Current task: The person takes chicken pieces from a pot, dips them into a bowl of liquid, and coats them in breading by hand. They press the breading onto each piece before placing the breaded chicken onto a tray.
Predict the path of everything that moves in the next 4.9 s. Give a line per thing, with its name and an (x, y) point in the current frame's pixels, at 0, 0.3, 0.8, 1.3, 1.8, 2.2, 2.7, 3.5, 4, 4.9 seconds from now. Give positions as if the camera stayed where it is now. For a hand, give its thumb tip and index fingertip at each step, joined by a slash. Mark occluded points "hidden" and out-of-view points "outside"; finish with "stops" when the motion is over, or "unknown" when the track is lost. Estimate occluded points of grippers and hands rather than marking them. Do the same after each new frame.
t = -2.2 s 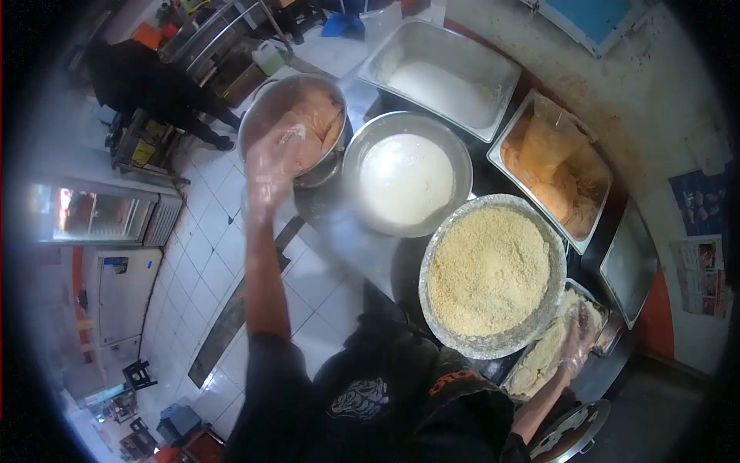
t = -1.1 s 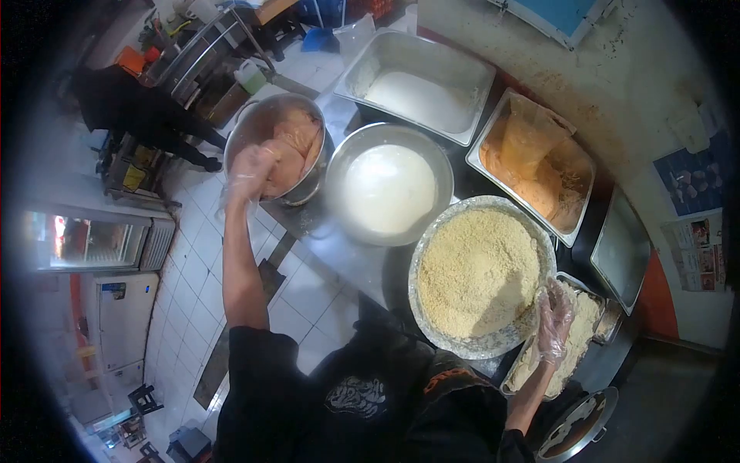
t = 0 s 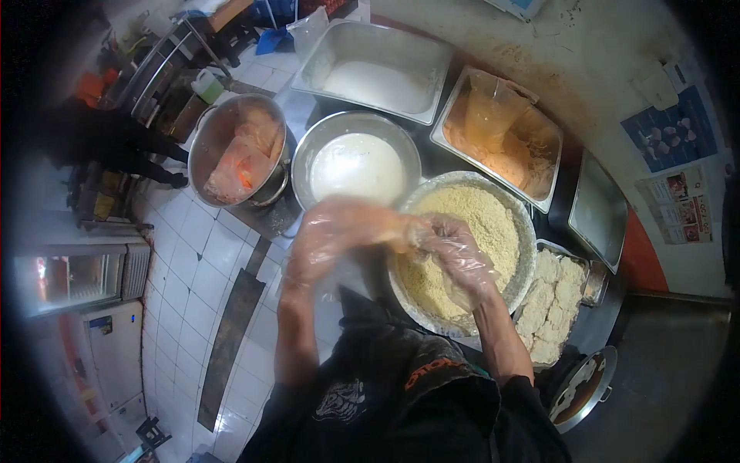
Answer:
chicken fillet: (382, 227) (388, 214) (388, 214) (391, 213) (406, 208) (410, 212) (392, 223) (369, 180) (348, 205) (369, 166)
left hand: (355, 227)/(361, 212) (357, 205)/(352, 190) (355, 208)/(350, 183) (377, 214)/(373, 187) (393, 212)/(392, 199) (399, 202)/(404, 196) (382, 186)/(386, 186) (340, 210)/(340, 193) (298, 255)/(305, 241) (301, 253)/(302, 240)
right hand: (413, 232)/(409, 228) (425, 219)/(424, 202) (410, 217)/(409, 203) (393, 217)/(397, 189) (410, 220)/(414, 208) (413, 210)/(408, 204) (402, 222)/(399, 212) (390, 163)/(385, 165) (332, 203)/(348, 197) (371, 150)/(383, 150)

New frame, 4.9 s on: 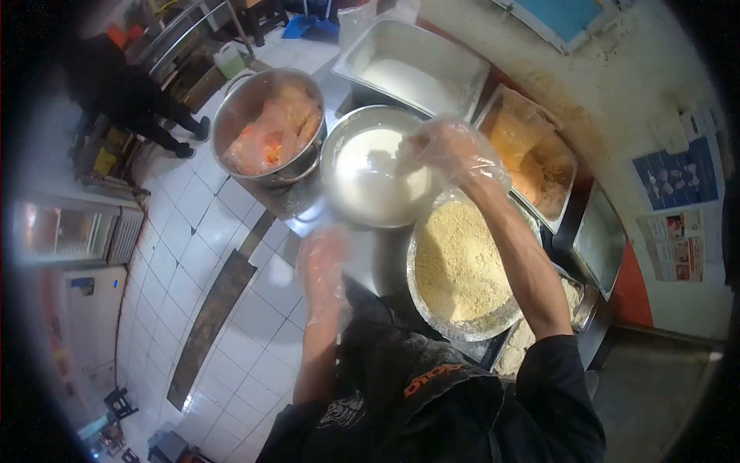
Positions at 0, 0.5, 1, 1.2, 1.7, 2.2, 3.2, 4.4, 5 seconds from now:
chicken fillet: (410, 160) (428, 128) (401, 159) (387, 172) (377, 169) (415, 155) (434, 168) (485, 253) (490, 255)
left hand: (323, 236)/(323, 225) (341, 226)/(344, 215) (462, 268)/(465, 242) (482, 245)/(496, 214) (482, 293)/(502, 275) (467, 321)/(474, 308) (459, 307)/(466, 290) (473, 277)/(451, 263) (487, 283)/(455, 257)
right hand: (416, 145)/(426, 148) (419, 107)/(438, 114) (394, 149)/(404, 154) (394, 180)/(403, 177) (391, 208)/(400, 205) (417, 153)/(422, 148) (438, 154)/(433, 167) (496, 273)/(487, 281) (502, 285)/(493, 288)

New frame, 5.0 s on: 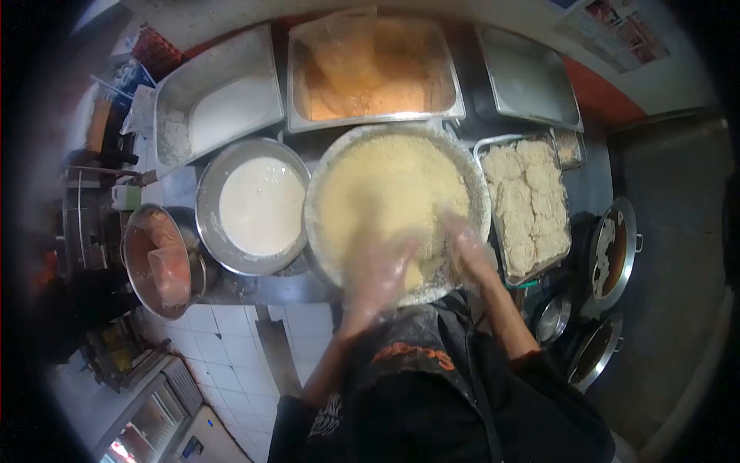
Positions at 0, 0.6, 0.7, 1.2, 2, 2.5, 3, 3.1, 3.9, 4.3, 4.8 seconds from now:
left hand: (416, 237)/(376, 227) (401, 222)/(398, 182) (409, 229)/(403, 175) (417, 232)/(411, 188) (414, 209)/(407, 180) (407, 227)/(410, 215) (385, 249)/(386, 220) (386, 248)/(387, 221) (393, 251)/(378, 213) (390, 186)/(376, 153) (398, 220)/(406, 207)
right hand: (442, 217)/(442, 218) (424, 227)/(416, 202) (421, 221)/(416, 198) (427, 237)/(427, 208) (407, 166)/(400, 157) (367, 196)/(353, 168) (347, 218)/(337, 192) (347, 222)/(333, 195) (351, 225)/(340, 201) (436, 198)/(457, 183) (376, 176)/(368, 157)

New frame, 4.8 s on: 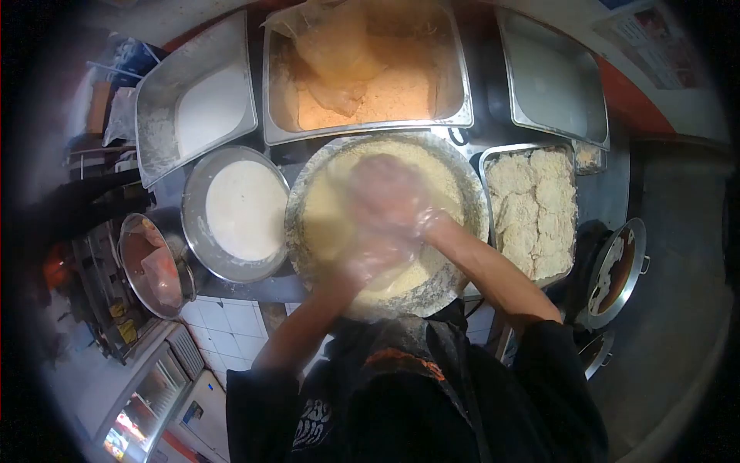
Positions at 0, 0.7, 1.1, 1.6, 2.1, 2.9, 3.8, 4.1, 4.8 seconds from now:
chicken fillet: hidden hidden hidden hidden hidden hidden hidden (360, 216) (406, 229)
left hand: (385, 234)/(397, 217) (359, 251)/(375, 241) (350, 249)/(364, 236) (361, 267)/(366, 251) (353, 260)/(367, 248) (360, 251)/(377, 243) (347, 247)/(362, 236) (370, 284)/(376, 253) (380, 284)/(377, 275)
right hand: (359, 196)/(352, 171) (347, 221)/(337, 195) (326, 231)/(325, 210) (317, 242)/(320, 216) (327, 232)/(328, 212) (342, 229)/(338, 207) (319, 228)/(319, 209) (346, 230)/(349, 192) (394, 212)/(414, 191)

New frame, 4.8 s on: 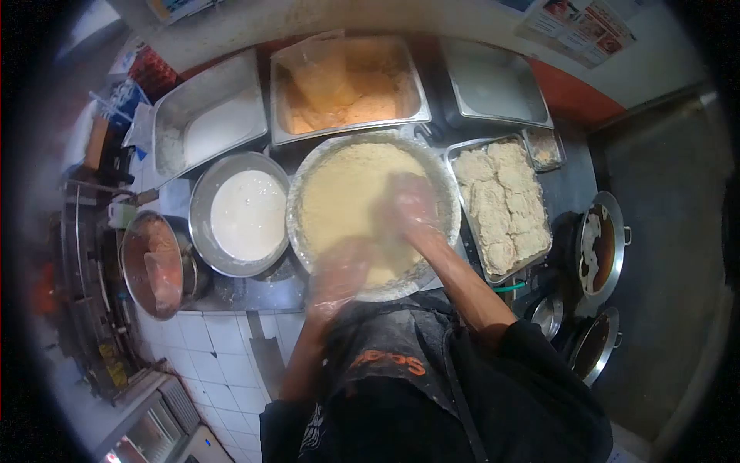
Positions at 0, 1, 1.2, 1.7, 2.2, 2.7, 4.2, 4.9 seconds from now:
chicken fillet: (391, 214) (377, 213) (386, 204) (492, 168) (501, 154) (506, 155) stops
left hand: (374, 252)/(370, 244) (356, 244)/(350, 236) (356, 244)/(351, 235) (351, 246)/(352, 235) (348, 238)/(344, 231) (346, 235)/(343, 228) (185, 256)/(174, 244) (151, 282)/(139, 270)
right hand: (379, 199)/(393, 182) (375, 211)/(386, 194) (387, 209)/(398, 184) (517, 169)/(518, 158) (526, 145)/(519, 144) (531, 149)/(531, 149) (362, 224)/(366, 194) (350, 234)/(351, 209)

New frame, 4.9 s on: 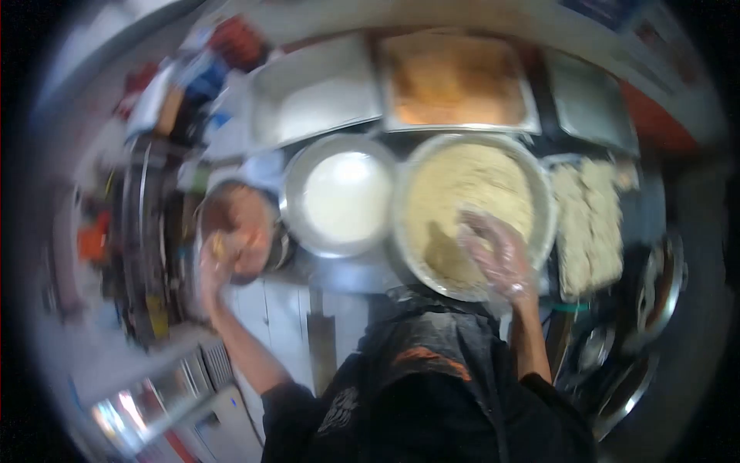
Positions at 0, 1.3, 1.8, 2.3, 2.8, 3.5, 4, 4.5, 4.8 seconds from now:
chicken fillet: (231, 244) (448, 227) (449, 238) (411, 223) (355, 217) (349, 196) (302, 172) (346, 209) (334, 208)
left hand: (229, 249)/(216, 235) (454, 242)/(447, 216) (430, 218)/(438, 211) (397, 234)/(399, 222) (340, 275)/(344, 267) (335, 270)/(338, 259) (353, 258)/(359, 252) (462, 224)/(460, 189) (479, 181)/(481, 149)
right hand: (464, 233)/(466, 209) (463, 240)/(461, 229) (466, 254)/(466, 247) (419, 222)/(416, 216) (345, 218)/(354, 210) (341, 190)/(352, 169) (298, 179)/(321, 152) (343, 210)/(353, 192) (334, 215)/(340, 202)

